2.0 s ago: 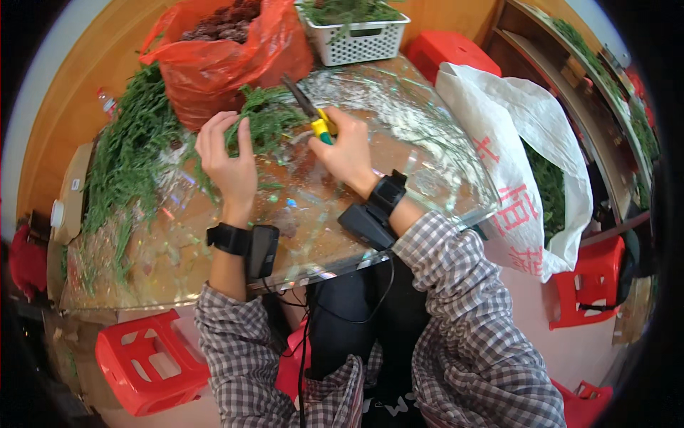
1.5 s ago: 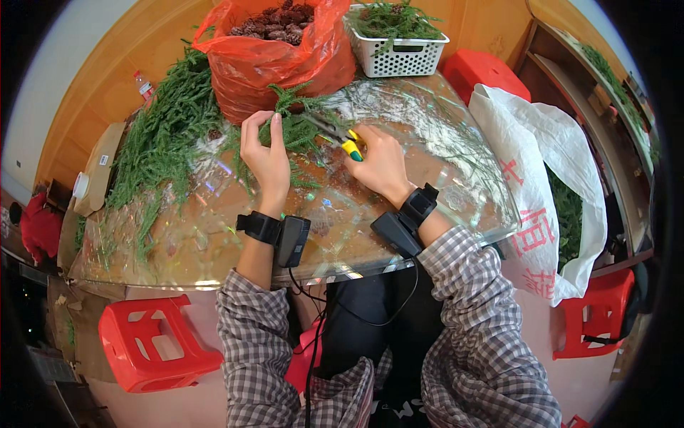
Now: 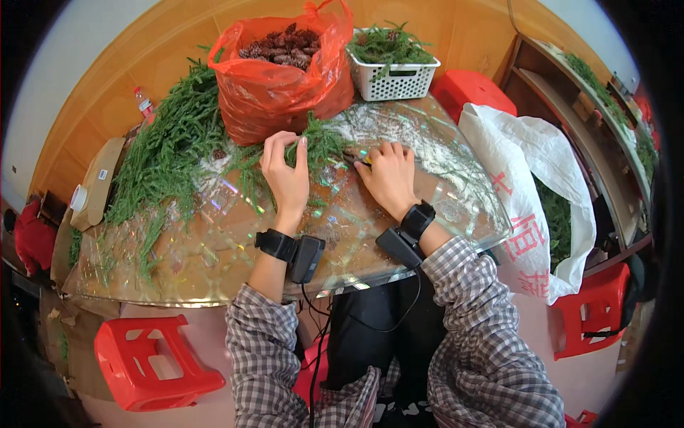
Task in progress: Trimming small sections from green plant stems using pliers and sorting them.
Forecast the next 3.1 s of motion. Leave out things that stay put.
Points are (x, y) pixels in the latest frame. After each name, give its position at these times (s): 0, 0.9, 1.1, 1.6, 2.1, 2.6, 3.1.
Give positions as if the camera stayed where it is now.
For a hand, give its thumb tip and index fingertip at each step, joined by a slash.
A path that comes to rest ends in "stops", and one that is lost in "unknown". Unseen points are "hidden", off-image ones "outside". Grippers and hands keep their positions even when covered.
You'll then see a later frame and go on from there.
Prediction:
small brown pine cone: hidden hidden hidden hidden (301, 57) (380, 117) (342, 145)
right hand: (361, 163)/(373, 157) (298, 47)/(291, 28) (292, 50)/(283, 31) (297, 54)/(289, 47) (307, 49)/(297, 48) (370, 113)/(370, 109) (367, 141)/(361, 137)

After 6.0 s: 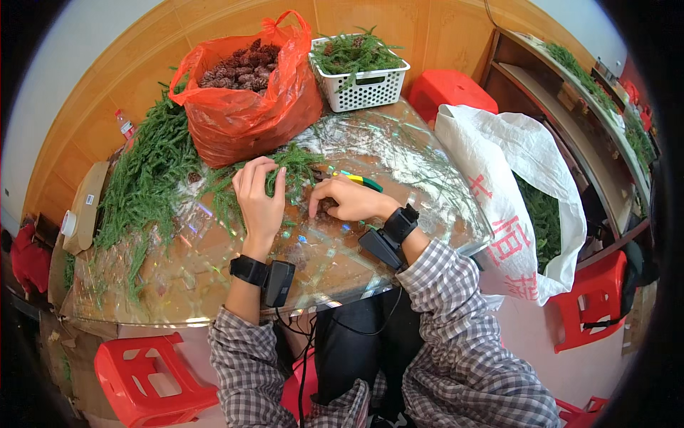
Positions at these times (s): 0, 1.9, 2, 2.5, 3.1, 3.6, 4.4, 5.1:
small brown pine cone: (326, 205) (323, 170) (325, 166) (312, 182) (317, 174) (320, 167) (327, 162) (331, 163)
left hand: (283, 172)/(275, 167) (276, 165)/(270, 166) (275, 164)/(270, 165) (271, 164)/(269, 164) (280, 166)/(280, 165) (291, 170)/(288, 159) (290, 172)/(287, 152) (291, 173)/(288, 159)
right hand: (331, 213)/(318, 214) (328, 173)/(314, 163) (328, 168)/(315, 158) (314, 181)/(306, 176) (319, 175)/(309, 170) (326, 163)/(315, 156) (327, 166)/(318, 153) (327, 167)/(324, 155)

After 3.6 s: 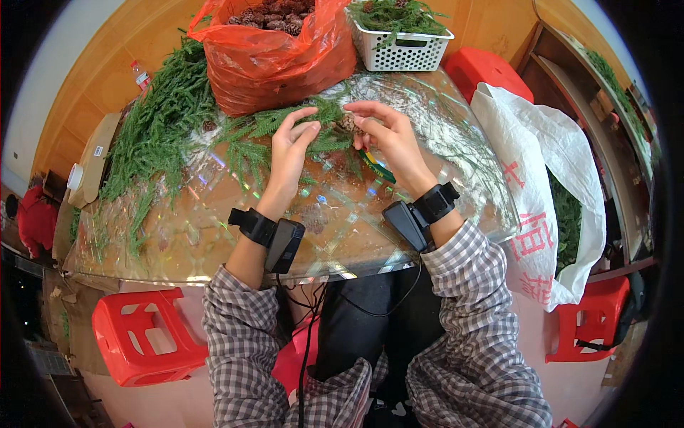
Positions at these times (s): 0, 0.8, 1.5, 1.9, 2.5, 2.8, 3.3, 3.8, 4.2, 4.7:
left hand: (317, 124)/(314, 112) (316, 126)/(314, 105) (316, 128)/(315, 112) (310, 123)/(312, 111) (311, 126)/(316, 116) (314, 130)/(321, 120) (320, 134)/(327, 125) (317, 134)/(322, 125) (319, 137)/(326, 130) (317, 125)/(310, 136)
right hand: (357, 120)/(345, 111) (358, 123)/(350, 108) (358, 125)/(356, 111) (352, 136)/(350, 122) (353, 136)/(350, 121) (352, 136)/(350, 121) (349, 135)/(346, 117) (348, 138)/(347, 118) (347, 135)/(345, 116) (341, 141)/(338, 123)

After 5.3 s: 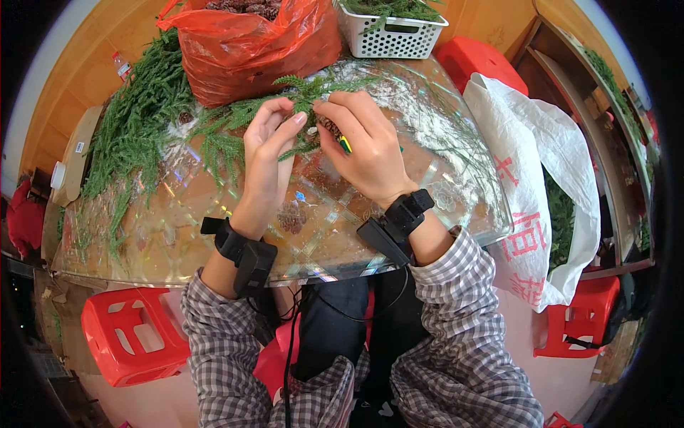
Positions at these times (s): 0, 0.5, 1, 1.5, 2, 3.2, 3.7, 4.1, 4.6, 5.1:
yellow and green pliers: (343, 142) (343, 142) (343, 142) (343, 142) (343, 142) (343, 142) (341, 136) (356, 123) (356, 120) (364, 118)
small bunch of green sprigs: (305, 104) (307, 102) (303, 102) (305, 105) (306, 106) (291, 109) (279, 110) (292, 133) (304, 176) (313, 187)
small brown pine cone: (329, 126) (329, 126) (327, 128) (327, 132) (329, 130) (308, 124) (286, 126) (293, 155) (297, 192) (301, 204)
left hand: (299, 119)/(283, 108) (303, 118)/(292, 101) (295, 110)/(286, 100) (302, 113)/(306, 107) (307, 113)/(306, 128) (296, 109)/(284, 98) (276, 107)/(280, 98) (287, 135)/(298, 130) (301, 179)/(315, 169) (307, 192)/(315, 191)
right hand: (324, 129)/(317, 108) (325, 128)/(320, 107) (322, 129)/(318, 110) (323, 130)/(318, 114) (326, 129)/(321, 113) (324, 137)/(311, 108) (349, 150)/(366, 127) (360, 138)/(370, 120) (361, 122)/(369, 110) (357, 121)/(359, 111)

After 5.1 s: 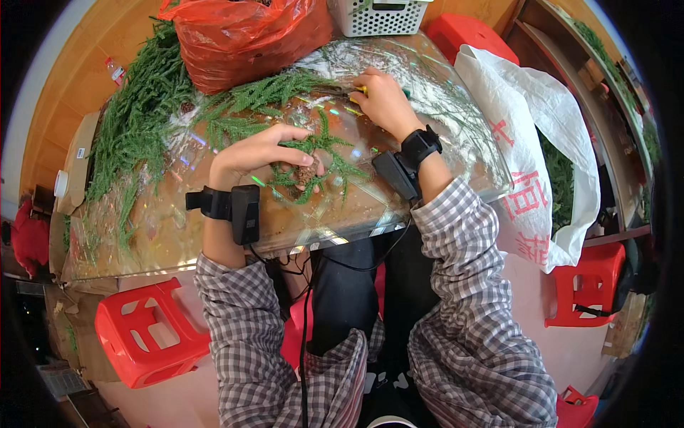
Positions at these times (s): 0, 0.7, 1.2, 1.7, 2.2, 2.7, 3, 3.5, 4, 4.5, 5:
yellow and green pliers: (360, 91) (353, 110) stops
small bunch of green sprigs: (317, 154) (316, 150) (317, 152) (316, 152) (315, 139) (310, 111) (316, 127) (320, 129) (319, 129) (323, 128) (328, 122)
small brown pine cone: (308, 171) (307, 169) (307, 171) (305, 172) (307, 155) (303, 128) (317, 137) hidden hidden hidden hidden
left hand: (313, 159)/(320, 159) (311, 156)/(320, 154) (312, 159)/(320, 157) (308, 159)/(318, 156) (309, 141)/(320, 136) (300, 117)/(309, 114) (313, 135)/(313, 119) (316, 144)/(318, 116) (316, 144)/(314, 118) (317, 143)/(311, 119) (320, 140)/(314, 117)
right hand: (354, 94)/(355, 85) (362, 94)/(364, 87) (370, 87)/(374, 88) (364, 121)/(372, 97) (365, 131)/(366, 100) (356, 119)/(356, 94) (349, 91)/(339, 70) (332, 130)/(326, 114) (334, 122)/(329, 107) (335, 118)/(333, 106) (336, 110)/(332, 103)

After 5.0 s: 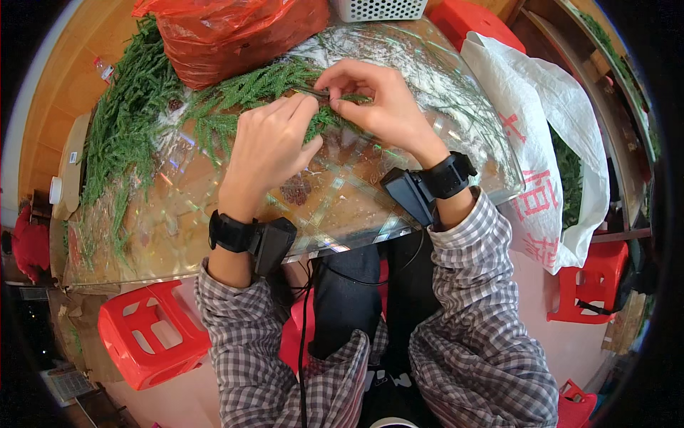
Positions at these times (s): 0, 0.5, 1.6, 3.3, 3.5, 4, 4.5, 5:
small bunch of green sprigs: (325, 118) (324, 126) (321, 128) (328, 106) (331, 108) (308, 98) (309, 106) (304, 131)
left hand: (316, 137)/(309, 112) (314, 142)/(311, 119) (310, 139)/(311, 115) (305, 110)/(307, 102) (307, 111)/(310, 100) (294, 115)/(292, 93) (300, 120)/(301, 96) (295, 139)/(300, 113)
right hand: (334, 104)/(328, 96) (336, 112)/(334, 104) (337, 116)/(335, 106) (330, 92)/(329, 93) (330, 92)/(330, 96) (331, 95)/(325, 73) (326, 104)/(318, 91) (322, 124)/(316, 115)

